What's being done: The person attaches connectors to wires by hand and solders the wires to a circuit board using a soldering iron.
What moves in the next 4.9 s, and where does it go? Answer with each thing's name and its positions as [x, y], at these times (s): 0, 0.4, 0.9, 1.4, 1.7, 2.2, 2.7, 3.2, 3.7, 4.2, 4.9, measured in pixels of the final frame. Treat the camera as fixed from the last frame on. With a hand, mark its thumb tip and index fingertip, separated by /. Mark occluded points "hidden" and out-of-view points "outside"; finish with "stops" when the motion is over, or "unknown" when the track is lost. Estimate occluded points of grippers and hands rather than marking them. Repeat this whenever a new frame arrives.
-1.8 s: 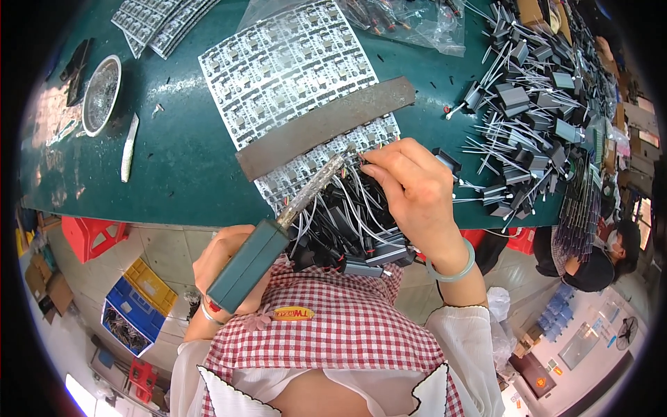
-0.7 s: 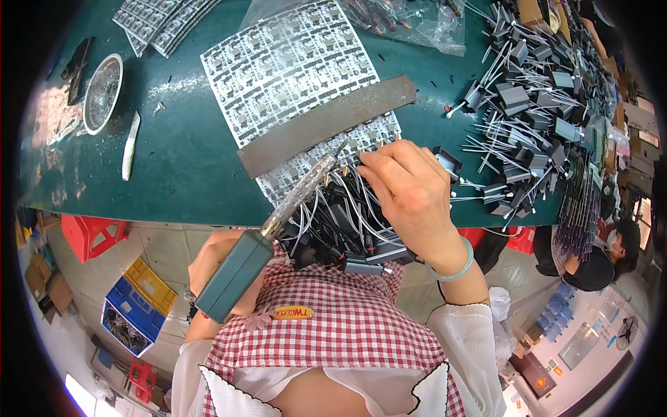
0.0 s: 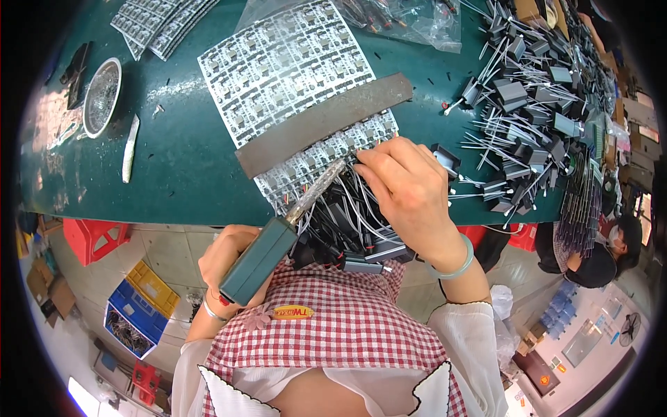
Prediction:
green soldering gun: [273, 239] [260, 251] [272, 239] [80, 312] [69, 212] [110, 198] [127, 192] [247, 131] [273, 147] [286, 148] [249, 212]
short black connector cable: hidden hidden hidden hidden hidden [403, 25] [459, 24] [345, 202] [337, 210] [333, 216] [350, 169]
left hand: [266, 247]/[263, 239] [262, 253]/[255, 239] [266, 246]/[261, 238] [82, 280]/[71, 273] [91, 209]/[77, 205] [131, 201]/[109, 189] [156, 199]/[131, 179] [285, 189]/[257, 134] [306, 204]/[283, 151] [314, 197]/[297, 154] [265, 237]/[257, 219]
right hand: [363, 169]/[368, 160] [362, 168]/[367, 160] [362, 169]/[367, 161] [365, 168]/[370, 163] [359, 174]/[361, 163] [402, 29]/[408, 25] [467, 6]/[478, 1] [351, 210]/[341, 183] [336, 222]/[331, 203] [337, 225]/[337, 213] [356, 175]/[361, 167]

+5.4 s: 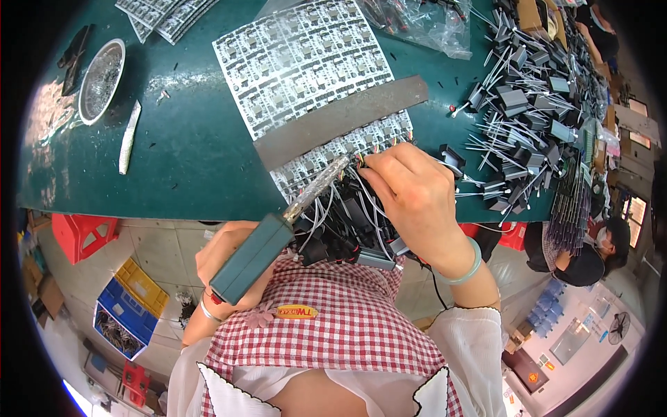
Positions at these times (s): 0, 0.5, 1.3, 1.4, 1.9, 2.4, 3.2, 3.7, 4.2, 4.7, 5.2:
green soldering gun: [270, 238] [278, 236] [272, 240] [272, 241] [281, 241] [265, 247] [268, 247] [270, 245] [261, 254] [192, 242] [92, 190]
left hand: [268, 250]/[263, 233] [273, 245]/[264, 237] [269, 248]/[261, 236] [269, 247]/[262, 237] [269, 247]/[263, 242] [264, 253]/[255, 239] [265, 252]/[258, 241] [263, 250]/[257, 245] [258, 256]/[250, 247] [203, 240]/[195, 227] [115, 189]/[101, 183]

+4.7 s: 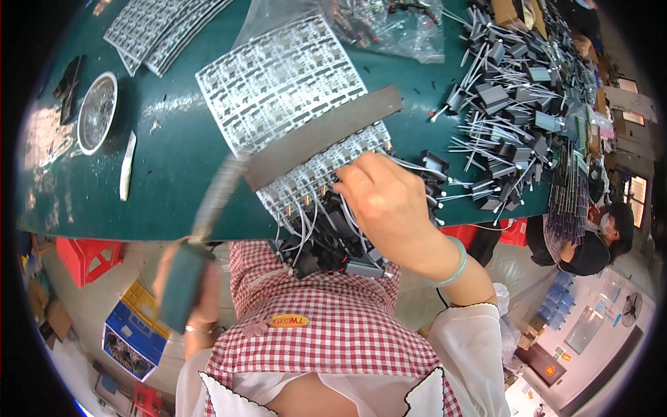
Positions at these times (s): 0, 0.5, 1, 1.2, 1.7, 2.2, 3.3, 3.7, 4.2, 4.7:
green soldering gun: [191, 265] [93, 220] [115, 217] [136, 208] [235, 159] [236, 176] [257, 176] stops
short black connector cable: hidden [406, 5] [422, 26] [424, 66] [339, 230] [300, 234] [306, 239] [308, 231] [313, 231] [314, 227]
left hand: [201, 262]/[193, 250] [115, 218]/[101, 213] [141, 218]/[119, 205] [171, 213]/[143, 193] [290, 217]/[261, 165] [274, 220]/[254, 175] [283, 221]/[277, 181] [287, 218]/[278, 180] [285, 221]/[277, 182] [289, 218]/[271, 178]
right hand: [355, 189]/[358, 188] [422, 7]/outside [442, 42]/[443, 38] [435, 86]/[432, 74] [354, 242]/[341, 222] [310, 238]/[301, 225] [314, 244]/[301, 231] [315, 240]/[304, 224] [319, 237]/[304, 222] [321, 229]/[307, 217]

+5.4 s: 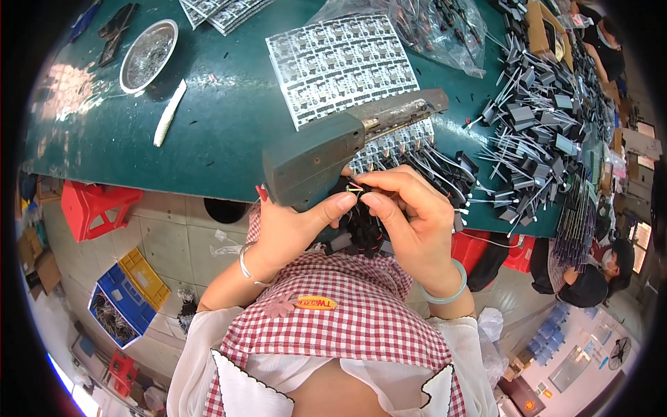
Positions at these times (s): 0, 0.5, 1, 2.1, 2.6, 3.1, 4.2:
green soldering gun: [325, 148] [327, 148] [314, 146] [281, 231] [286, 230] hidden [275, 233]
short black connector cable: [368, 191] [356, 207] [369, 184] [373, 170] [370, 169] [370, 168] [373, 163]
left hand: [348, 198]/[336, 161] [345, 196]/[333, 161] [331, 195]/[322, 154] [283, 245]/[278, 225] [284, 241]/[277, 228] unknown
right hand: [368, 196]/[366, 177] [358, 212]/[356, 196] [370, 198]/[374, 182] [378, 179]/[382, 167] [379, 180]/[381, 166] [377, 179]/[381, 165] [378, 173]/[385, 167]

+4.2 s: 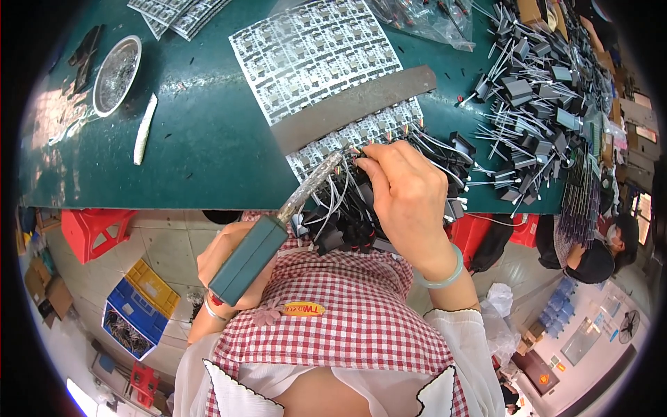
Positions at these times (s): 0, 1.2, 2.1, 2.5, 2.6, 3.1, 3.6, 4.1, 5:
green soldering gun: [264, 240] [278, 240] [267, 248] [265, 243] [267, 242] [274, 241] [274, 243] [246, 248] [217, 222]
left hand: [271, 252]/[263, 230] [272, 249]/[265, 242] [270, 257]/[260, 238] [270, 253]/[261, 235] [270, 253]/[262, 235] [274, 253]/[267, 237] [273, 256]/[265, 244] [257, 253]/[250, 238] [234, 228]/[222, 207]
right hand: [365, 166]/[371, 158] [364, 169]/[367, 158] [372, 172]/[371, 166] [360, 165]/[372, 165] [359, 163]/[372, 169] [364, 169]/[370, 175] [365, 174]/[369, 175] [364, 175]/[368, 175] [502, 42]/[506, 51]

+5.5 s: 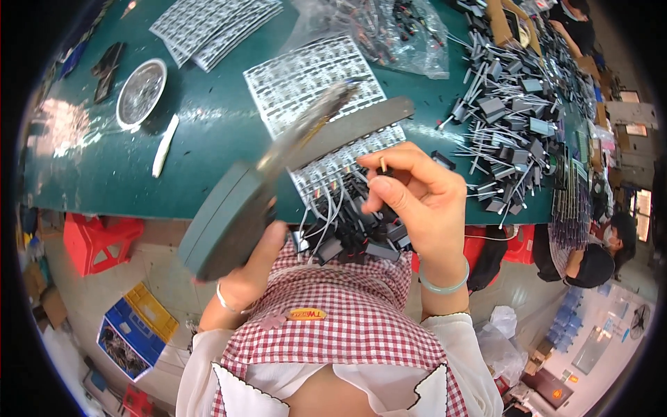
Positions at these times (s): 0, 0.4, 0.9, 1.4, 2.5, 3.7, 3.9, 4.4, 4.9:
green soldering gun: [245, 203] [276, 165] [288, 169] [286, 173] [252, 213] [269, 251] [271, 251] [261, 258] [264, 257]
short black connector cable: [385, 177] [335, 213] [326, 225] [327, 224] [333, 189] stops
left hand: [272, 226]/[253, 193] [308, 212]/[287, 171] [310, 216]/[295, 179] [307, 221]/[292, 181] [270, 245]/[252, 209] [268, 263]/[259, 248] stops
right hand: [372, 184]/[366, 162] [330, 226]/[331, 200] [328, 231]/[327, 215] [330, 230]/[327, 215] [337, 196]/[340, 185] [342, 196]/[342, 182] [345, 197]/[342, 182] [345, 196]/[342, 184] [339, 193]/[343, 183]

